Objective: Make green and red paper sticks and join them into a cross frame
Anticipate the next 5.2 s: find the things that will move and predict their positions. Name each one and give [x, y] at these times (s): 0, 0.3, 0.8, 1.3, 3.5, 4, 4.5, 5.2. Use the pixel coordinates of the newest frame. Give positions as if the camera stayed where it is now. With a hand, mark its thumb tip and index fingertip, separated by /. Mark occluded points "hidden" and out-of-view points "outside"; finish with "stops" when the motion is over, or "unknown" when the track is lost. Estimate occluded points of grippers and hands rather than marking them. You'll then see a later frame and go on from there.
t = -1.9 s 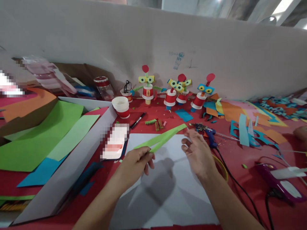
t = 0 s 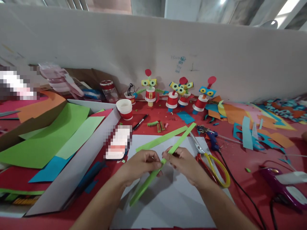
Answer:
narrow folded green paper stick: [163, 161] [153, 179] [151, 178] [151, 180] [133, 177] stops
blue hot glue gun: [211, 135] [211, 135] [211, 135] [211, 135] [211, 135] [211, 135] [211, 135] [197, 156]
left hand: [165, 167]/[159, 168] [169, 164]/[163, 170] [171, 163]/[165, 168] [171, 166]/[166, 170] [160, 157]/[161, 158] stops
right hand: [162, 153]/[164, 157] [165, 148]/[168, 155] [168, 144]/[175, 154] [175, 140]/[184, 152] unknown

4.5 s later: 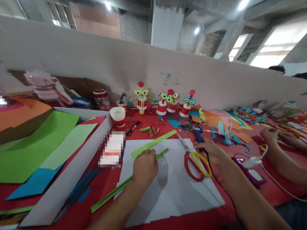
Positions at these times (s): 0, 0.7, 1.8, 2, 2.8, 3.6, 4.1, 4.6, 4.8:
narrow folded green paper stick: [131, 179] [131, 178] [132, 176] [130, 177] [147, 154] [158, 150] [142, 157] [142, 164] [145, 168]
blue hot glue gun: [197, 132] [185, 152] [190, 137] [192, 137] [192, 137] [192, 137] [192, 137] [192, 137] [182, 139]
left hand: [152, 156]/[154, 157] [152, 157]/[154, 157] [151, 156]/[154, 157] [150, 155]/[153, 156] [156, 149]/[156, 153] [156, 153]/[157, 157] [142, 157]/[143, 155] [122, 181]/[124, 173] [122, 183]/[127, 179]

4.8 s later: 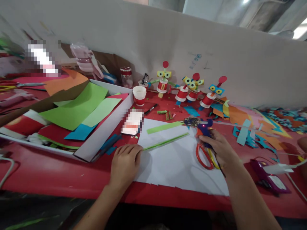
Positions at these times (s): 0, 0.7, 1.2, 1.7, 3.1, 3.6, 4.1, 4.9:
narrow folded green paper stick: [158, 145] [168, 166] [173, 156] [164, 149] [166, 148] [168, 147] [167, 141] [198, 119]
blue hot glue gun: [202, 126] [226, 131] [232, 144] [193, 160] [195, 145] [207, 133] [216, 127] [217, 122]
left hand: [139, 151]/[142, 150] [169, 118]/[177, 125] [162, 174]/[168, 165] [148, 161]/[152, 156] [148, 161]/[152, 157] [148, 161]/[152, 158] [148, 152]/[151, 151] [166, 129]/[167, 132]
right hand: [199, 136]/[202, 132] [211, 138]/[213, 141] [218, 146]/[213, 145] [189, 164]/[187, 173] [190, 150]/[194, 157] [201, 138]/[206, 145] [214, 128]/[214, 136] [178, 124]/[177, 127]

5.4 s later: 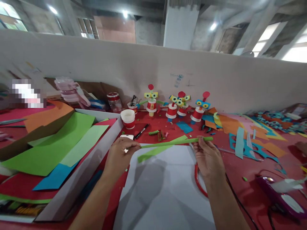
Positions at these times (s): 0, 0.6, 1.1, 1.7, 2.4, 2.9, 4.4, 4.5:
narrow folded green paper stick: [173, 143] [185, 148] [158, 128] [169, 145] [157, 126] [163, 133] [164, 144] [165, 144]
wide green paper strip: [160, 149] [160, 149] [160, 149] [160, 149] [162, 146] [151, 165] [147, 154] [152, 156]
left hand: [138, 146]/[140, 147] [151, 156]/[152, 159] [130, 144]/[131, 145] [135, 147]/[135, 148] [135, 142]/[138, 140] [139, 147]/[143, 143] [152, 152]/[156, 147] [153, 151]/[157, 148]
right hand: [199, 137]/[201, 138] [163, 151]/[163, 154] [215, 135]/[215, 141] [205, 139]/[208, 141] [157, 164]/[149, 157] [148, 179]/[142, 173] [152, 174]/[150, 178] [156, 163]/[155, 168]

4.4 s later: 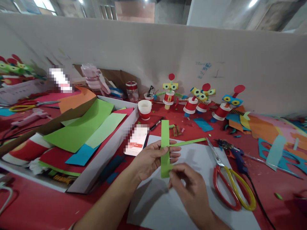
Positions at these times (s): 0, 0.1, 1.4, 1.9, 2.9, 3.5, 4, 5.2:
narrow folded green paper stick: [185, 142] [185, 142] hidden [176, 145] stops
wide green paper strip: [165, 150] [170, 153] [183, 147] [177, 146] [186, 158] [169, 147] [172, 148] [98, 178]
left hand: [170, 148]/[173, 144] [170, 148]/[174, 145] [172, 150]/[168, 152] [161, 142]/[160, 141] [179, 175]/[178, 170] [175, 148]/[172, 153] [163, 154]/[159, 156] [97, 202]/[96, 187]
right hand: [169, 172]/[167, 175] [173, 161]/[171, 166] [195, 143]/[196, 144] [194, 146]/[196, 150] [192, 147]/[194, 146] [179, 155]/[176, 151] [186, 148]/[189, 150] [160, 167]/[161, 173]

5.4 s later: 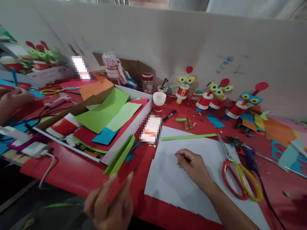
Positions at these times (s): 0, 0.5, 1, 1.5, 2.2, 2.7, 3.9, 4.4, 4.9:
right hand: [178, 155]/[176, 160] [197, 172]/[195, 177] [204, 170]/[203, 179] [184, 156]/[183, 161] [179, 153]/[180, 161] stops

